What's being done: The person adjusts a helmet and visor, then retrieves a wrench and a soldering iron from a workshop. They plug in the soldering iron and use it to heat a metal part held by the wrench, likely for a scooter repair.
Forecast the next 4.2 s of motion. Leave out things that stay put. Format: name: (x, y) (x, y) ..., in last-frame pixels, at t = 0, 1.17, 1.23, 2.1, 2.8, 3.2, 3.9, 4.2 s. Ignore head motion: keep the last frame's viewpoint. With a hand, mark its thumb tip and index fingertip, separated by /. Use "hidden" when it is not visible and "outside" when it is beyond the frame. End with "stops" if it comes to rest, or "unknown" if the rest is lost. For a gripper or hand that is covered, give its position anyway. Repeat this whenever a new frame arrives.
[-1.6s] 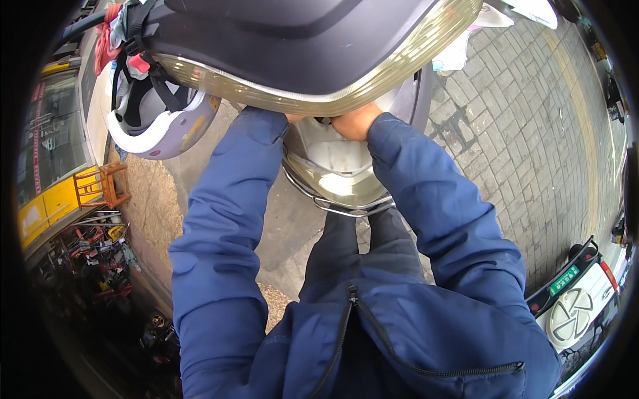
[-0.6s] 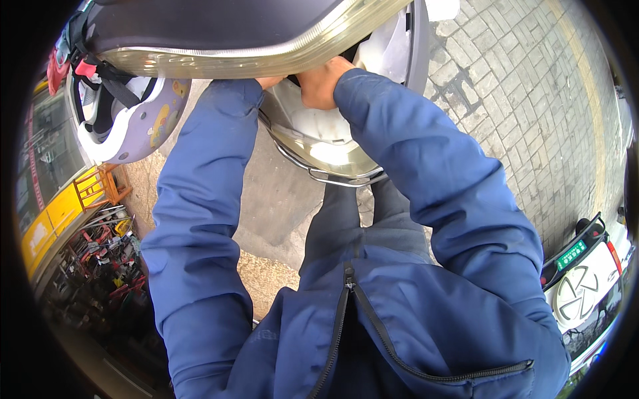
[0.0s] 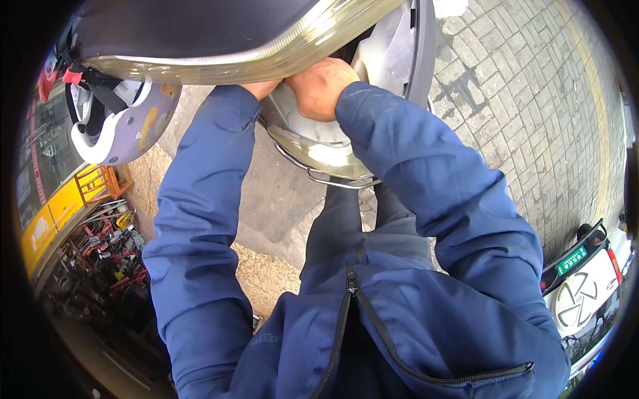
left hand: (279, 45)/(280, 36) (276, 95)/(273, 60) (277, 96)/(275, 60) (285, 82)/(285, 66) (291, 77)/(290, 67) (241, 147)/(237, 128) (269, 169)/(266, 151) (277, 172)/(272, 155)
right hand: (305, 92)/(295, 80) (298, 99)/(289, 67) (298, 99)/(288, 65) (321, 164)/(319, 141) (325, 151)/(324, 132) (317, 105)/(314, 91) (329, 24)/(325, 19) (340, 61)/(333, 53)

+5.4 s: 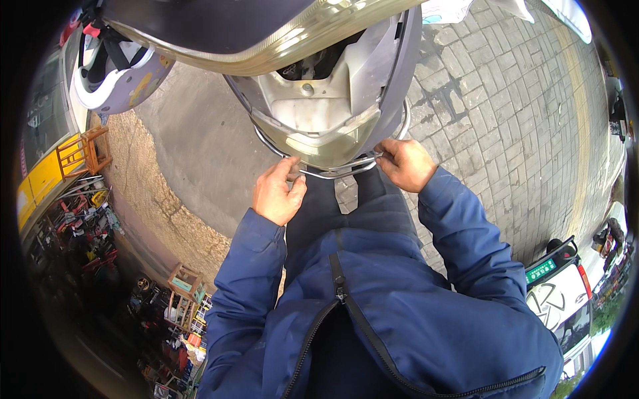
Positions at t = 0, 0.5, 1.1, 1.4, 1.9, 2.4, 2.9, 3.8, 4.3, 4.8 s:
left hand: (300, 180)/(297, 161) (267, 227)/(258, 209) (252, 267)/(246, 258) (264, 248)/(258, 237) (272, 160)/(266, 141) (300, 57)/(297, 44) (300, 31)/(285, 23) (297, 12)/(286, 15) (312, 7)/outside (325, 16)/outside
right hand: (381, 161)/(381, 153) (351, 179)/(352, 170) (305, 26)/(318, 16) (310, 21)/(307, 1) (295, 27)/(295, 18) (324, 116)/(325, 104) (360, 155)/(360, 146) (369, 185)/(370, 178) (368, 191)/(370, 182) (372, 199)/(374, 191)

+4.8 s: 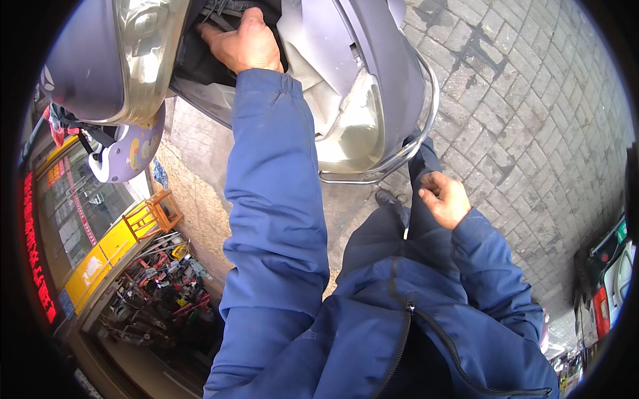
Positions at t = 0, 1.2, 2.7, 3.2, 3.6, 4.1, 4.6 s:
left hand: (252, 15)/(211, 15) (319, 246)/(315, 237) (329, 235)/(328, 229) (319, 242)/(318, 236) (324, 249)/(322, 243) (312, 251)/(313, 245) (257, 145)/(246, 131)
right hand: (424, 192)/(425, 182) (329, 184)/(333, 170) (289, 70)/(264, 65) (273, 62)/(252, 57) (271, 64)/(252, 58) (263, 75)/(242, 66) (378, 146)/(375, 139)

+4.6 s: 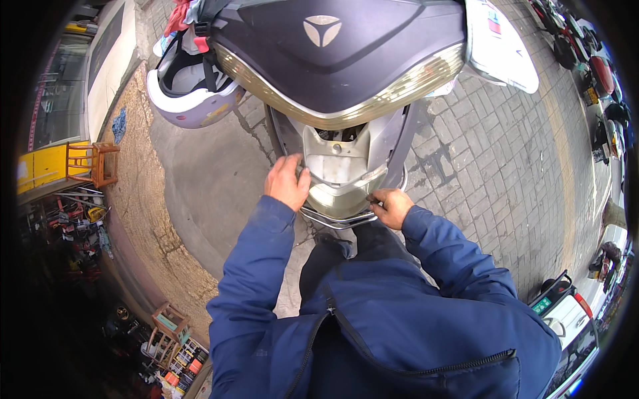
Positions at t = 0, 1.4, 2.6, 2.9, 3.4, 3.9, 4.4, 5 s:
left hand: (304, 171)/(299, 158) (308, 145)/(309, 130) (227, 248)/(218, 237) (211, 260)/(204, 249) (188, 299)/(183, 291) (186, 313)/(185, 313) (191, 293)/(196, 295) (134, 291)/(138, 295)
right hand: (374, 206)/(372, 202) (401, 243)/(403, 231) (296, 254)/(294, 242) (272, 267)/(273, 254) (267, 247)/(272, 230) (167, 223)/(168, 218) (126, 225)/(127, 219) (122, 199)/(123, 195)

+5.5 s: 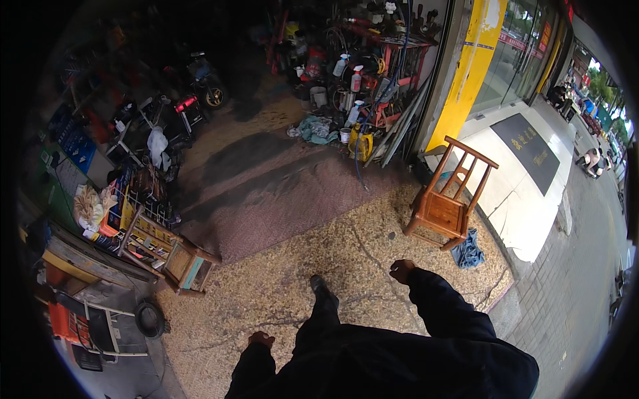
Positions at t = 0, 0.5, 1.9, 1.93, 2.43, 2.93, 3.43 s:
silver open-ended wrench: hidden hidden hidden hidden (356, 40) (337, 47) (333, 58)
left hand: (274, 338)/(267, 339) (251, 220)/(244, 221) (251, 136)/(248, 139) (251, 135)/(248, 137) (264, 115)/(261, 117) (267, 101)/(266, 102) (293, 78)/(293, 79)
right hand: (389, 275)/(392, 271) (388, 239)/(390, 244) (350, 48)/(351, 46) (350, 46)/(352, 44) (354, 40)/(355, 40) (336, 47)/(336, 50) (330, 56)/(336, 60)

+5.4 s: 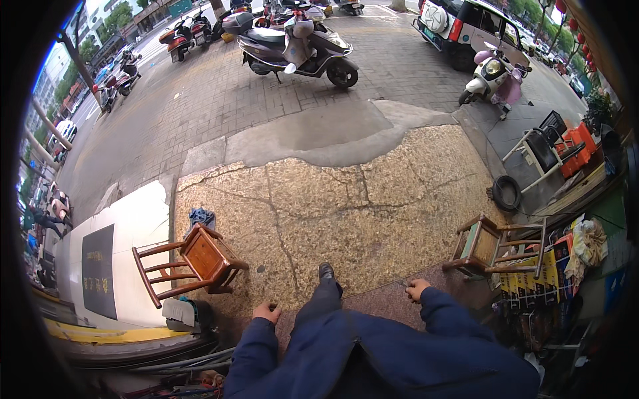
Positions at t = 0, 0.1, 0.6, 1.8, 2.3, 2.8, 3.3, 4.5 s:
silver open-ended wrench: (408, 285) (420, 277) (420, 207) (377, 81) (319, 57) (276, 60) (269, 64) (278, 86)
left hand: (280, 312)/(273, 310) (288, 272)/(282, 271) (306, 164)/(299, 165) (300, 79)/(296, 82) (271, 87)/(268, 92) (249, 75)/(247, 78) (256, 69)/(256, 71) (250, 75)/(251, 79)
right hand: (407, 290)/(408, 293) (420, 278)/(421, 281) (421, 207)/(421, 210) (374, 83)/(378, 86) (316, 58)/(319, 61) (275, 61)/(277, 62) (267, 66)/(269, 66) (278, 87)/(279, 87)

